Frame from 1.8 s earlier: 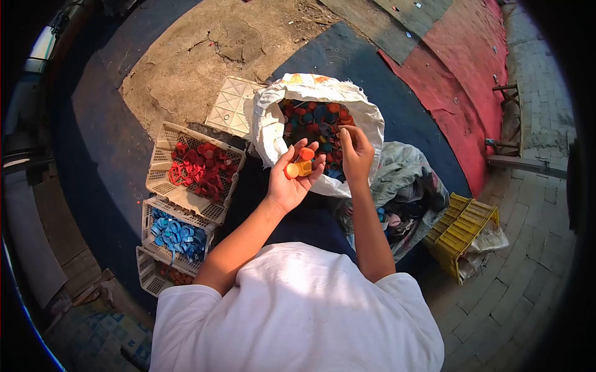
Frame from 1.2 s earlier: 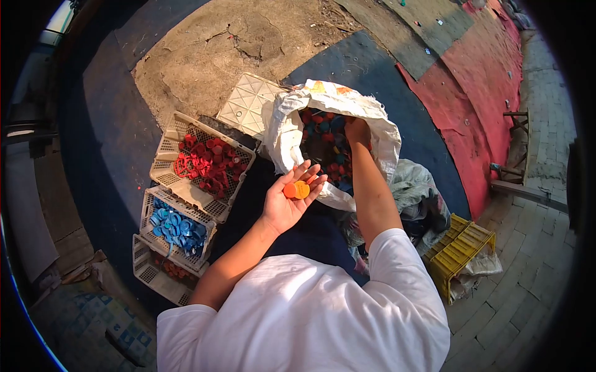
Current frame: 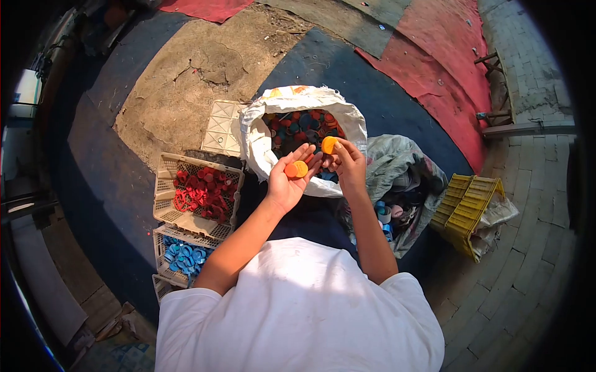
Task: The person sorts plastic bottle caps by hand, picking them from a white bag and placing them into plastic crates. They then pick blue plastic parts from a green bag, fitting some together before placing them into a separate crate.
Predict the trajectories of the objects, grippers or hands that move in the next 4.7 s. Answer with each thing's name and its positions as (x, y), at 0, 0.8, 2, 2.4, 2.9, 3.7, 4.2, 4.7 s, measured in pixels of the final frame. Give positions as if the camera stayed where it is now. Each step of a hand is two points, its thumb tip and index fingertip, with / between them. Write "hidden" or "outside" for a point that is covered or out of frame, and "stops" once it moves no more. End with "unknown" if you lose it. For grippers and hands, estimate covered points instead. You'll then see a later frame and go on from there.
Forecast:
handful of orange bottle caps: (296, 169) (311, 156) (290, 164) (287, 176) (283, 170) (280, 172) (280, 171) (286, 162)
left hand: (290, 154)/(307, 145) (301, 141)/(319, 137) (289, 144)/(302, 139) (290, 158)/(295, 150) (282, 153)/(289, 147) (268, 150)/(288, 148) (270, 150)/(289, 148) (278, 144)/(295, 138)
right hand: (338, 144)/(331, 141) (334, 147)/(328, 142) (323, 149)/(323, 147) (312, 121)/(317, 111) (311, 111)/(317, 105) (304, 105)/(315, 94) (306, 105)/(315, 95) (317, 131)/(322, 126)

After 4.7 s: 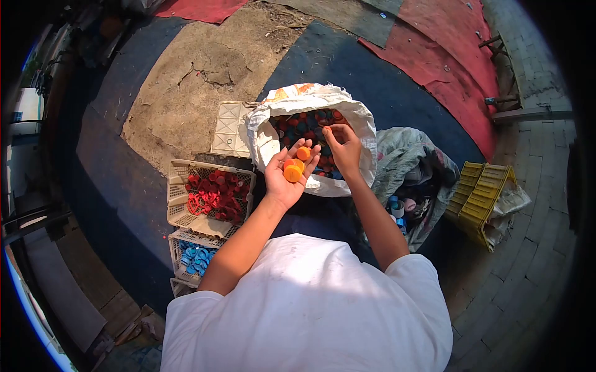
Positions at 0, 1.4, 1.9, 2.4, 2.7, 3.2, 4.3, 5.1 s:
handful of orange bottle caps: (295, 166) (304, 159) (306, 161) (311, 152) (304, 153) (289, 171) (206, 304) (219, 304)
left hand: (286, 149)/(303, 142) (301, 144)/(319, 141) (302, 145)/(317, 143) (288, 140)/(308, 129) (281, 148)/(294, 134) (266, 187)/(273, 165) (190, 340)/(185, 335) (208, 330)/(205, 326)
right hand: (325, 132)/(329, 127) (335, 141)/(322, 149) (334, 152)/(328, 150) (338, 136)/(317, 124) (327, 146)/(316, 129) (302, 170)/(289, 149) (188, 329)/(182, 321) (200, 320)/(203, 320)

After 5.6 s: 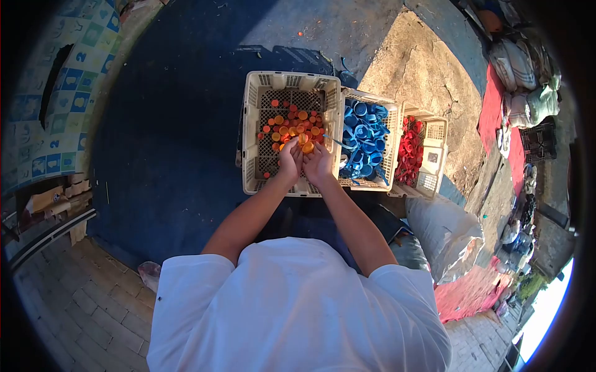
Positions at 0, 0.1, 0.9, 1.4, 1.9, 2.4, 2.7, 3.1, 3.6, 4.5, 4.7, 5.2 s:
deep blue plastic cap: hidden hidden hidden hidden (395, 306) (395, 306) (395, 306) (390, 306) (390, 310) (411, 318) stops
left hand: (292, 139)/(298, 136) (289, 138)/(295, 136) (310, 166)/(319, 170) (396, 215)/(398, 218) (406, 253)/(405, 257) (424, 265)/(419, 267) (409, 271)/(404, 270) (406, 292)/(400, 288) (408, 300)/(404, 297) (414, 308)/(404, 310) stops
right hand: (317, 142)/(306, 140) (315, 142)/(307, 142) (337, 190)/(328, 185) (398, 242)/(393, 236) (380, 289)/(378, 285) (351, 304)/(349, 300) (366, 310)/(365, 309) (385, 304)/(386, 305) (384, 308)/(385, 307) (409, 318)/(409, 319) stops

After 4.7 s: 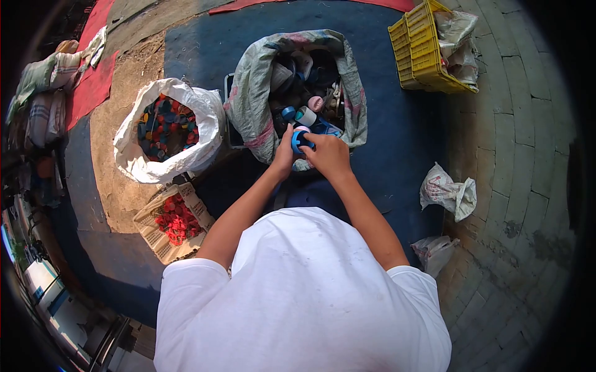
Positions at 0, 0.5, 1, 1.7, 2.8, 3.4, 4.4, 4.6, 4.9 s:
deep blue plastic cap: (301, 142) (301, 146) (300, 139) (271, 148) (279, 143) (281, 141) (265, 157) stops
light blue plastic cap: (288, 113) (288, 113) (288, 113) (288, 113) (304, 110) (266, 157) (251, 174) stops
left hand: (287, 125)/(304, 130) (292, 125)/(310, 138) (286, 122)/(311, 130) (254, 138)/(275, 133) (263, 136)/(278, 127) (259, 139)/(276, 128) (243, 153)/(260, 141) (242, 152)/(260, 141) (240, 149)/(259, 136)
right hand: (303, 148)/(307, 137) (305, 151)/(308, 142) (308, 148)/(310, 134) (310, 120)/(312, 115) (305, 120)/(311, 115) (286, 168)/(276, 162) (288, 140)/(287, 139) (289, 140)/(289, 139) (298, 134)/(299, 129)

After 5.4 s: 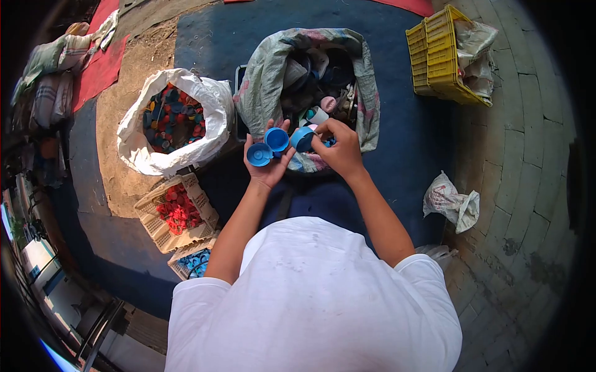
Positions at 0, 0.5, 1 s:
light blue plastic cap: (302, 139) (282, 168) (279, 168)
right hand: (315, 137)/(320, 134) (295, 163)/(294, 153) (331, 138)/(332, 134)

